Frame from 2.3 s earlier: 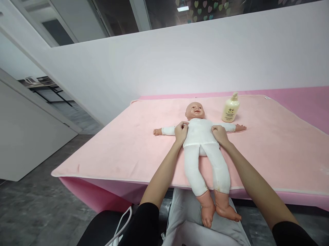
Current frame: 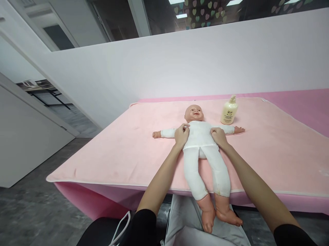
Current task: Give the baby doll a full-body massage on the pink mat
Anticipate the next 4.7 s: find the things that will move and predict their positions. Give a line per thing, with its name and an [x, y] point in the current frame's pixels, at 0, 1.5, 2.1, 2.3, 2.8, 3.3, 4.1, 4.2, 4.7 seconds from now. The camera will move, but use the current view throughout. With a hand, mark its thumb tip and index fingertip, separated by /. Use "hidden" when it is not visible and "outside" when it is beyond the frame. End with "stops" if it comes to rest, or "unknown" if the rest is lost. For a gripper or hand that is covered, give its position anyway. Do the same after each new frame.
left hand: [187, 129]/[190, 126] [199, 217]/[207, 224] [189, 151]/[190, 141] [191, 154]/[192, 143] [182, 163]/[180, 158] [175, 177]/[169, 169] [192, 149]/[187, 139] [192, 152]/[185, 142] [174, 188]/[171, 173]
right hand: [213, 134]/[212, 136] [230, 122]/[230, 127] [214, 122]/[218, 118] [202, 133]/[201, 126] [211, 127]/[212, 126] [226, 124]/[232, 123] [205, 130]/[205, 131] [207, 130]/[206, 130] [226, 123]/[232, 121]

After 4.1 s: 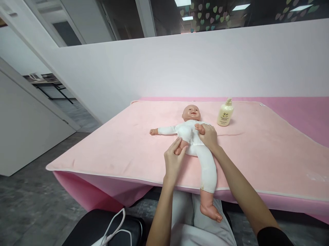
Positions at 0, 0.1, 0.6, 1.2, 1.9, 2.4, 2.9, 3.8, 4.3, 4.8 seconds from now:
left hand: [186, 146]/[182, 137] [185, 150]/[180, 140] [165, 182]/[163, 168] [181, 147]/[179, 137] [181, 163]/[179, 150] [190, 147]/[187, 137] [174, 157]/[156, 149] [190, 144]/[188, 135] [191, 146]/[188, 139] [191, 153]/[190, 148]
right hand: [200, 130]/[200, 131] [202, 130]/[202, 130] [222, 124]/[227, 123] [200, 130]/[199, 129] [210, 125]/[220, 115] [204, 132]/[195, 122] [215, 124]/[225, 120] [204, 127]/[209, 115] [210, 124]/[217, 114] [204, 127]/[207, 117]

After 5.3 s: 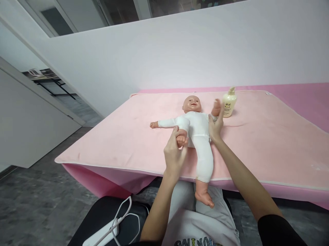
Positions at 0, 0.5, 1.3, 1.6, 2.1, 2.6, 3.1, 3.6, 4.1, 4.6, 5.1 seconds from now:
left hand: [184, 140]/[182, 131] [191, 153]/[190, 144] [183, 146]/[182, 140] [185, 168]/[182, 163] [180, 139]/[178, 133] [178, 154]/[174, 149] [185, 144]/[184, 134] [180, 148]/[177, 143] [181, 146]/[178, 142] [184, 149]/[179, 146] [190, 159]/[186, 157]
right hand: [210, 117]/[217, 105] [210, 115]/[217, 110] [202, 122]/[198, 112] [214, 115]/[219, 110] [203, 124]/[196, 115] [212, 115]/[215, 111] [204, 120]/[204, 112] [204, 119]/[206, 111] [206, 119]/[207, 111] [209, 117]/[211, 112] [210, 116]/[213, 113]

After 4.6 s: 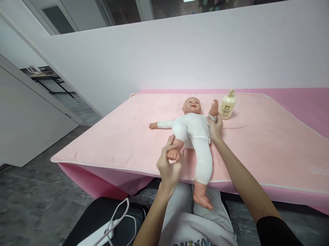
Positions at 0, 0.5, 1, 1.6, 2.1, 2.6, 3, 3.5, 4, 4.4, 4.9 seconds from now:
left hand: [184, 149]/[179, 146] [189, 160]/[186, 157] [183, 145]/[182, 139] [187, 168]/[189, 161] [184, 137]/[182, 128] [175, 160]/[171, 156] [183, 142]/[182, 131] [180, 168]/[177, 166] [184, 146]/[183, 138] [183, 172]/[180, 167] [180, 134]/[177, 128]
right hand: [209, 117]/[211, 113] [210, 117]/[213, 113] [201, 124]/[198, 117] [215, 116]/[218, 116] [201, 123]/[198, 115] [212, 116]/[215, 113] [201, 123]/[198, 115] [210, 116]/[212, 114] [201, 123]/[198, 115] [212, 116]/[214, 113] [202, 125]/[195, 117]

